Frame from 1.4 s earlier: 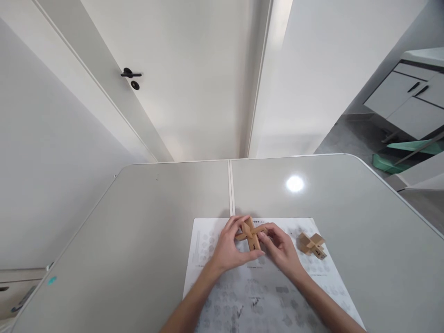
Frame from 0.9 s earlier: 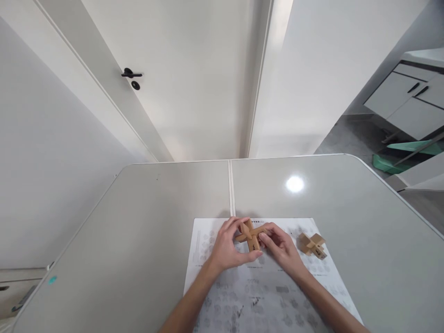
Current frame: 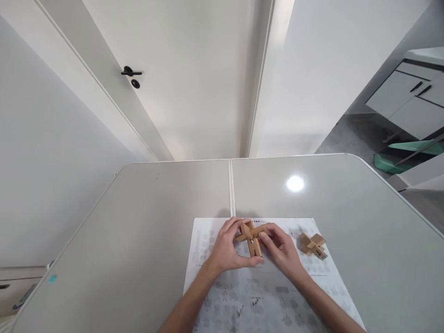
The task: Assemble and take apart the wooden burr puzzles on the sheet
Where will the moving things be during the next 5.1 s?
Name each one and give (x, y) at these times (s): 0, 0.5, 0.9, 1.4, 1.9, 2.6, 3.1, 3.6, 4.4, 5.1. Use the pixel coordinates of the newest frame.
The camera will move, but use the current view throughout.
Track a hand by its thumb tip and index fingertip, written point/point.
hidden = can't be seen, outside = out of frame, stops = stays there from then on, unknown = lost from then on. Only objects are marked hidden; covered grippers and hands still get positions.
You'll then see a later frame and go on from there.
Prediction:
brown notched wooden slat marked 1: (255, 231) (252, 230) (256, 223) (249, 229) (246, 237) (244, 234) stops
brown slotted wooden slat marked 2: (247, 232) (246, 232) (243, 232) (228, 211) (236, 220) (244, 220) (255, 225) (254, 226) (259, 219) (264, 216)
brown notched wooden slat marked 3: (255, 242) (251, 241) (249, 240) (227, 218) (231, 221) (239, 226) (254, 242) (254, 248) (252, 235) (257, 239)
left hand: (262, 261)/(253, 223) (260, 256)/(250, 220) (258, 253)/(248, 218) (232, 220)/(225, 202) (219, 219)/(241, 212) (232, 226)/(246, 214) (258, 262)/(251, 221) (262, 273)/(249, 219) (256, 243)/(260, 221) (256, 245)/(259, 250)
right hand: (260, 233)/(258, 235) (253, 241)/(247, 233) (260, 233)/(256, 224) (255, 235)/(252, 226) (251, 241)/(246, 231) (253, 243)/(256, 218) (255, 244)/(250, 229) (258, 244)/(250, 233) (265, 233)/(257, 221) (266, 226)/(262, 213)

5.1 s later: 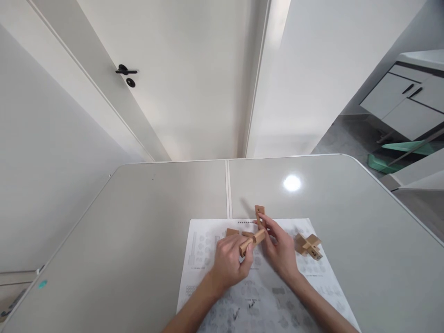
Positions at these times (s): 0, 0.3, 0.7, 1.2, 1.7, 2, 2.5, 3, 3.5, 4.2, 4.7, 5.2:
brown notched wooden slat marked 1: (237, 234) (237, 234) (237, 234) (241, 243) (239, 241) (238, 241) (210, 227) (205, 228) stops
brown slotted wooden slat marked 2: (260, 218) (253, 222) (243, 227) (242, 230) (242, 230) (242, 230) (210, 218) (205, 219) stops
brown notched wooden slat marked 3: (253, 241) (239, 246) (233, 248) (237, 251) (246, 254) (232, 246) (207, 235) (201, 238) stops
pale chunky wooden burr puzzle: (309, 245) (309, 245) (309, 245) (309, 245) (309, 245) (309, 245) (309, 245) (309, 245) (309, 245) (311, 247) (283, 254) (225, 282)
left hand: (252, 247)/(255, 252) (240, 241)/(238, 260) (232, 243)/(223, 254) (235, 247)/(220, 244) (256, 263)/(259, 245) (239, 245)/(240, 232) (214, 231)/(210, 221) (214, 232)/(187, 206) (220, 283)/(137, 210) (210, 255)/(186, 220) (225, 274)/(220, 249) (232, 306)/(221, 257)
right hand: (262, 227)/(258, 215) (257, 230)/(254, 215) (254, 232)/(247, 225) (252, 233)/(244, 227) (258, 227)/(253, 221) (258, 228)/(253, 222) (257, 228)/(253, 223) (256, 229)/(253, 224) (256, 229)/(254, 224) (304, 246)/(298, 240) (293, 257)/(291, 248) (235, 286)/(231, 269)

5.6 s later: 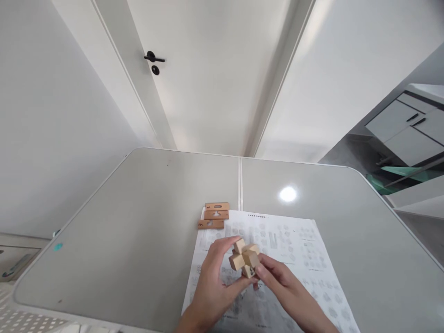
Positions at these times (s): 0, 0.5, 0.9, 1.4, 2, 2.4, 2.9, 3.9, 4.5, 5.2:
pale chunky wooden burr puzzle: (245, 258) (250, 259) (251, 263) (252, 271) (254, 275) (253, 267) (248, 267) (207, 242) stops
pale notched wooden block: hidden hidden hidden hidden hidden hidden (269, 275) (221, 235) stops
left hand: (250, 276)/(240, 240) (261, 287)/(250, 241) (261, 295)/(247, 245) (261, 307)/(253, 251) (271, 309)/(256, 256) (260, 293)/(248, 248) (257, 293)/(244, 249) (214, 247)/(198, 237) (212, 252)/(193, 232) (242, 280)/(166, 194)
right hand: (254, 263)/(244, 274) (255, 273)/(248, 283) (256, 273)/(247, 289) (258, 282)/(243, 294) (255, 277)/(245, 268) (250, 278)/(242, 251) (254, 265)/(247, 272) (217, 234)/(223, 237) (227, 236)/(223, 229) (316, 266)/(313, 261)

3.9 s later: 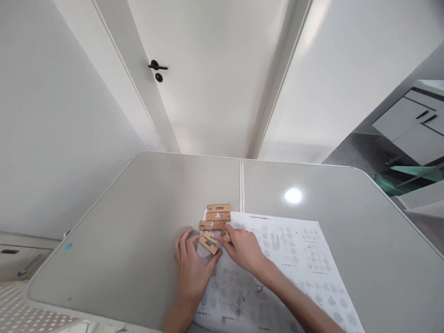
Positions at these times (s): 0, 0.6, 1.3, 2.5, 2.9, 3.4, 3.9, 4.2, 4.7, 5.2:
left hand: (216, 248)/(201, 238) (214, 253)/(196, 234) (236, 276)/(166, 196) (236, 262)/(174, 187) unknown
right hand: (219, 235)/(225, 238) (228, 238)/(225, 230) (319, 268)/(316, 264) (323, 267)/(320, 262) (321, 266)/(320, 262) unknown

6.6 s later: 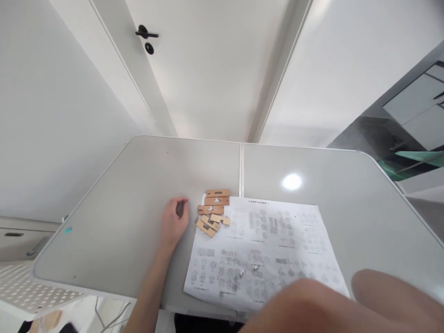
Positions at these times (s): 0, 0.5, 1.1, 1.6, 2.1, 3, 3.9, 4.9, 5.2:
brown notched wooden slat marked 1: (216, 201) (216, 201) (216, 201) (216, 201) (224, 196) (233, 195) (244, 187) (260, 205) (259, 208)
brown slotted wooden slat marked 2: (218, 192) (218, 192) (218, 192) (216, 192) (227, 192) (253, 200) (276, 205) (276, 221) (276, 224)
left hand: (186, 204)/(187, 202) (187, 203)/(188, 200) (187, 203)/(188, 201) (185, 204)/(187, 202) (185, 203)/(187, 202) (221, 194)/(223, 190) (238, 191)/(232, 194) (241, 206)/(252, 222) (245, 207)/(252, 227)

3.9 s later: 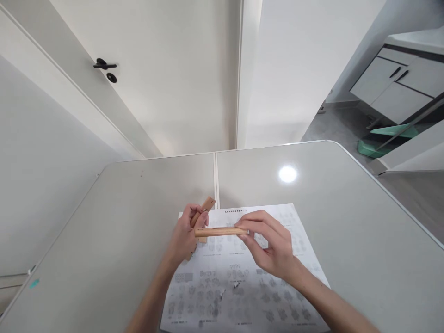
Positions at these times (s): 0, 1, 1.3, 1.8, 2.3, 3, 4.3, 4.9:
brown notched wooden slat marked 1: (203, 211) (209, 232) (210, 235) (213, 240) (226, 251) (228, 248) (222, 254) hidden
brown slotted wooden slat marked 2: (221, 232) (232, 244) (235, 246) (246, 237) (248, 241) (244, 241) (249, 241) (282, 236)
brown notched wooden slat marked 3: (188, 231) (188, 231) (188, 231) (188, 231) (188, 231) (188, 231) (209, 222) (270, 250)
left hand: (205, 212)/(202, 216) (198, 234)/(214, 248) (203, 234)/(215, 253) (215, 246)/(219, 255) (223, 253)/(222, 265) (228, 248)/(225, 250) (209, 222)/(205, 236) (273, 258)/(266, 264)
right hand: (244, 232)/(235, 229) (250, 247)/(246, 252) (251, 249)/(248, 255) (259, 247)/(255, 251) (259, 250)/(256, 254) (256, 251)/(253, 255) (261, 251)/(258, 256) (294, 255)/(290, 259)

